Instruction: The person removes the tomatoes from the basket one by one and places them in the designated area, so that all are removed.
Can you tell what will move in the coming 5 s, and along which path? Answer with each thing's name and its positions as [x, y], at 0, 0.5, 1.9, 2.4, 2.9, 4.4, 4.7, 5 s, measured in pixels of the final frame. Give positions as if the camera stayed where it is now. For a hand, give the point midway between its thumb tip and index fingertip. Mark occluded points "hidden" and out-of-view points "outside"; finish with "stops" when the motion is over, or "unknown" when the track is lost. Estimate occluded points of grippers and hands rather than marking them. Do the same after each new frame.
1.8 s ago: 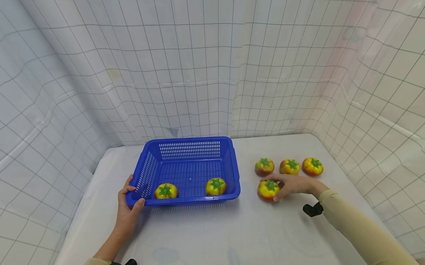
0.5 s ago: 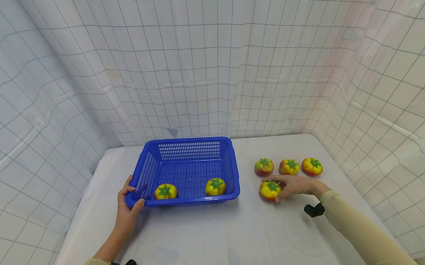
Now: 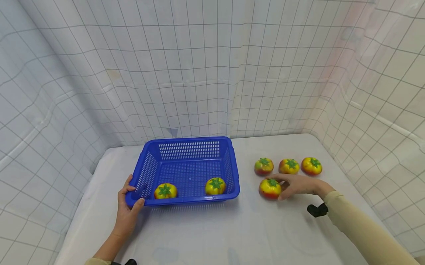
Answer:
right hand: [266, 188] [272, 184] [230, 153] [206, 154] [184, 162] [162, 188] stops

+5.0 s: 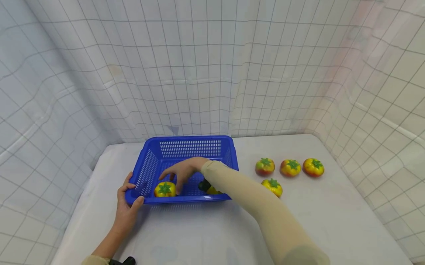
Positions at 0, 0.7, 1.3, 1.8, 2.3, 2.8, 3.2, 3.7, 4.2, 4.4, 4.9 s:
yellow-red tomato: [165, 191] [165, 191] [165, 190] [165, 191] [165, 191] [165, 189] [169, 181] [176, 172] [188, 163] [193, 163] [209, 160]
right hand: [161, 188] [161, 190] [161, 190] [160, 191] [158, 192] [158, 190] [163, 182] [169, 171] [181, 163] [187, 161] [203, 159]

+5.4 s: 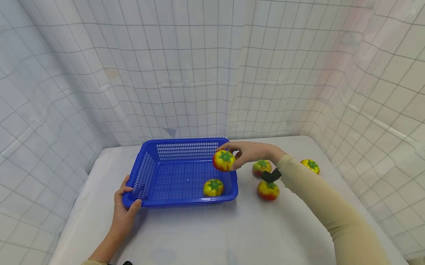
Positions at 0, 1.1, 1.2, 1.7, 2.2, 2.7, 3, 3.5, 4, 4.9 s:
yellow-red tomato: [224, 160] [250, 166] [252, 167] [260, 169] [270, 172] [280, 177] [287, 182] [293, 187] stops
right hand: [217, 160] [244, 165] [246, 166] [255, 168] [264, 171] [274, 176] [281, 181] [289, 185] stops

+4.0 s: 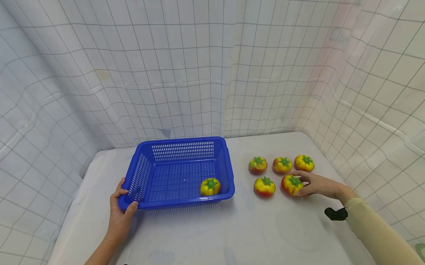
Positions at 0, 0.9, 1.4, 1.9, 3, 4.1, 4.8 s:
right hand: [286, 183] [285, 184] [286, 184] [286, 184] [296, 180] [252, 164] [218, 161]

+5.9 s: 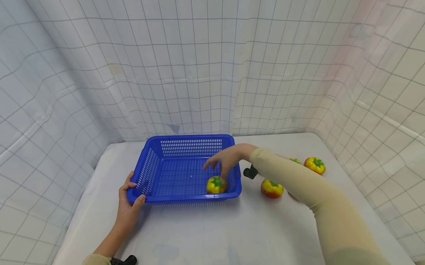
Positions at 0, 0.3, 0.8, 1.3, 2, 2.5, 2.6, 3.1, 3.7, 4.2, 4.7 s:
yellow-red tomato: [216, 185] [216, 185] [216, 185] [214, 187] [210, 184] [212, 173] [214, 171] [228, 162] [245, 157] [260, 158] [275, 161]
right hand: [206, 177] [209, 179] [209, 185] [207, 187] [205, 185] [205, 173] [206, 171] [220, 161] [237, 158] [252, 158] [268, 160]

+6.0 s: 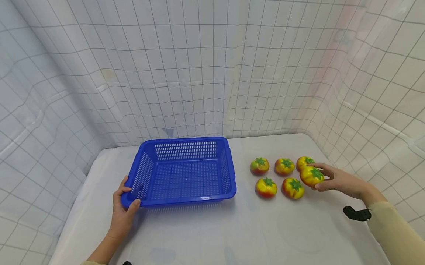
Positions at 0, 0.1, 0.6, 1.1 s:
yellow-red tomato: [311, 177] [315, 179] [318, 185] [316, 185]
right hand: [306, 175] [308, 177] [311, 184] [309, 184]

